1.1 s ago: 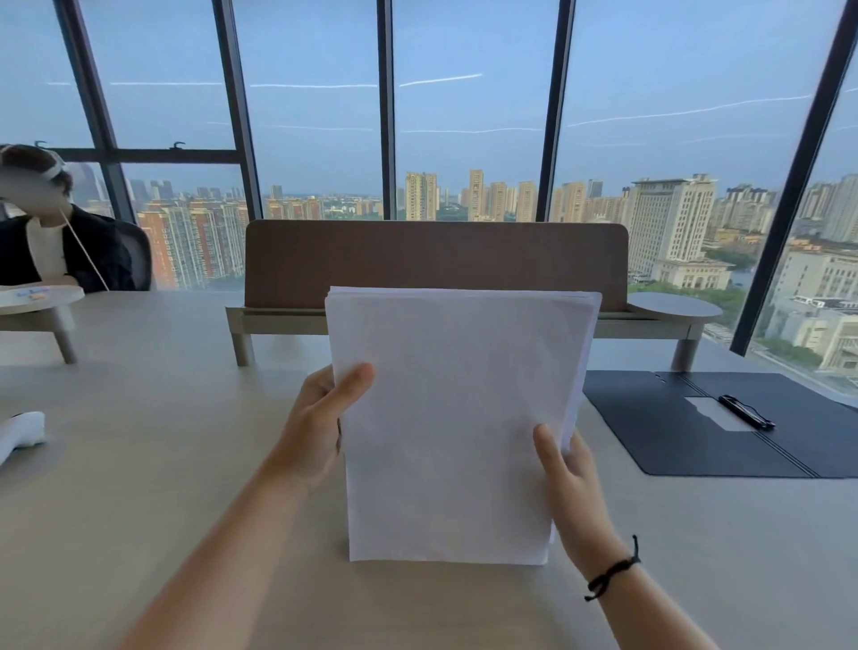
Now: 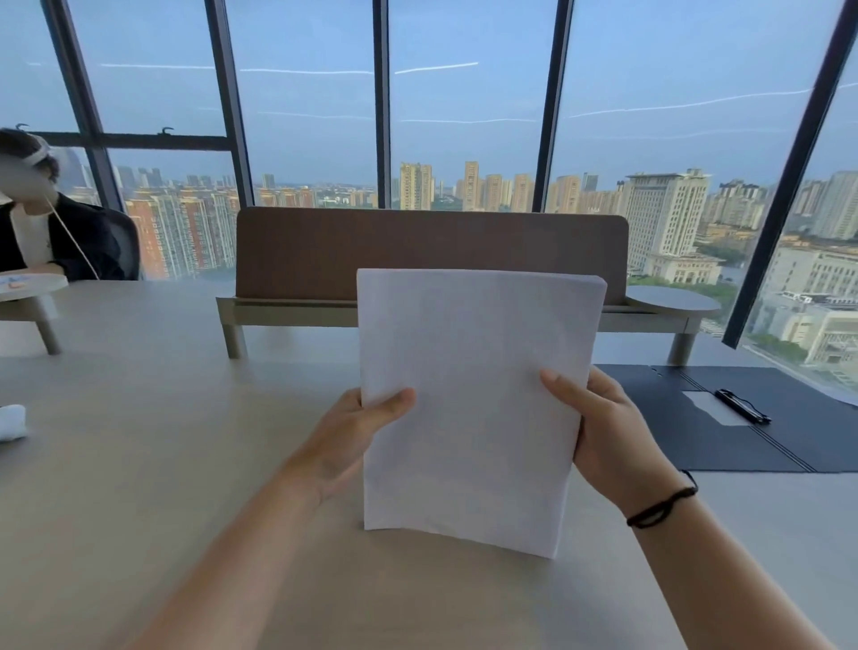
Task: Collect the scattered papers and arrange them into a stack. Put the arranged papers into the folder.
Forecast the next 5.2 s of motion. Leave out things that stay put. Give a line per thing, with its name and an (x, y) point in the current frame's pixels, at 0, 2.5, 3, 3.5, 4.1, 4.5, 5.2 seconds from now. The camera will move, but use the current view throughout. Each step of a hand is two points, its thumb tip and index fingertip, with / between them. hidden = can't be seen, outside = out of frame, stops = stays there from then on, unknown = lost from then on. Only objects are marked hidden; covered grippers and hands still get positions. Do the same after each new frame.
stack of white papers: (472, 409) (624, 368) (565, 397) (381, 433) (443, 358) (458, 435) (515, 451)
black clip folder: (731, 417) hidden hidden (487, 478) (393, 545) (393, 545) (399, 498)
right hand: (546, 379)/(523, 366) (658, 420)/(645, 422) (606, 452)/(595, 458) (422, 487)/(415, 495) (490, 416)/(477, 403) (502, 435)/(488, 424) (552, 440)/(545, 443)

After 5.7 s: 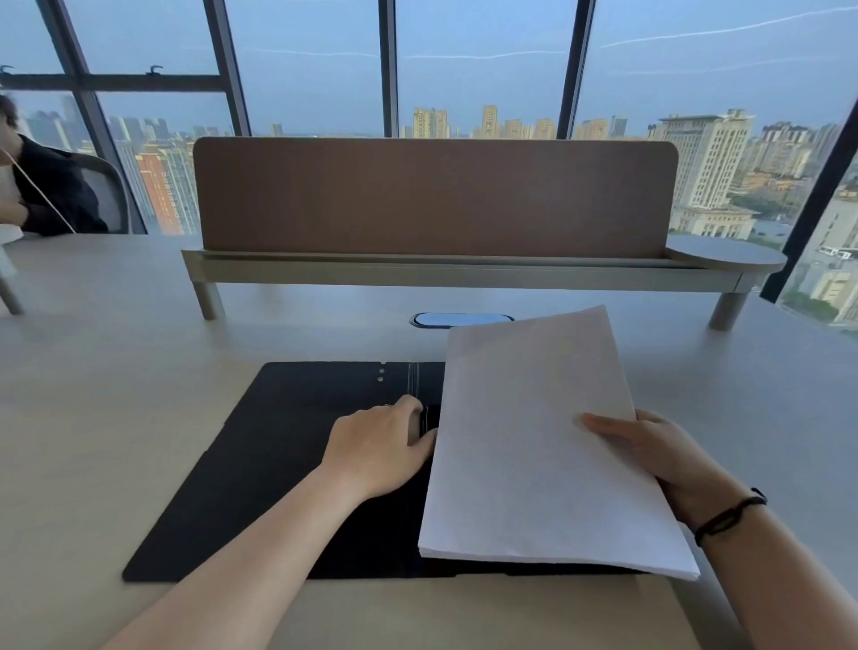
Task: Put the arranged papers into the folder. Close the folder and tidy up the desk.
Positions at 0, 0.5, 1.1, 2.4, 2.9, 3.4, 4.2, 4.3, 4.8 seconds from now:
stack of white papers: (539, 442) (537, 442) (512, 446) (499, 457) (496, 451) (490, 447) stops
black clip folder: (389, 489) (361, 486) (361, 486) (361, 486) (361, 486) (361, 486) (361, 486) (331, 509) (309, 527)
left hand: (440, 419)/(423, 396) (446, 422)/(413, 408) (394, 420)/(387, 436) (418, 426)/(391, 432) (419, 422)/(398, 432) (424, 473)/(415, 446) (249, 479)/(192, 475) (254, 479)/(197, 473) (260, 387)/(220, 367)
right hand: (583, 423)/(572, 429) (579, 423)/(569, 426) (558, 428)/(546, 433) (558, 419)/(548, 425) (555, 426)/(580, 422) (480, 473)/(522, 415) (447, 542)/(475, 496) (444, 549)/(475, 488) (444, 551)/(476, 492)

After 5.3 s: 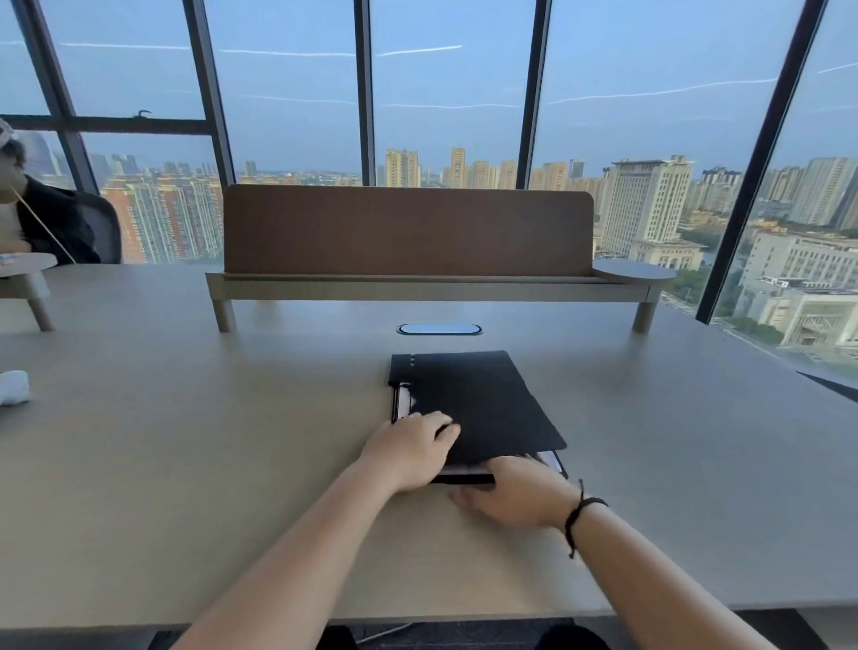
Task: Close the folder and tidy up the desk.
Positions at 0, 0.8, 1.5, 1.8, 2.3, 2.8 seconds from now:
black clip folder: (472, 409) (460, 411) (513, 412) (604, 408) (688, 387) (695, 375)
left hand: (456, 422)/(455, 440) (438, 402)/(421, 382) (485, 410)/(465, 383) (567, 397)/(553, 379) (642, 374)/(637, 361) (661, 362)/(652, 354)
right hand: (453, 489)/(459, 484) (444, 440)/(450, 416) (484, 429)/(513, 436) (579, 411)/(605, 422) (673, 382)/(691, 391) (684, 367)/(702, 376)

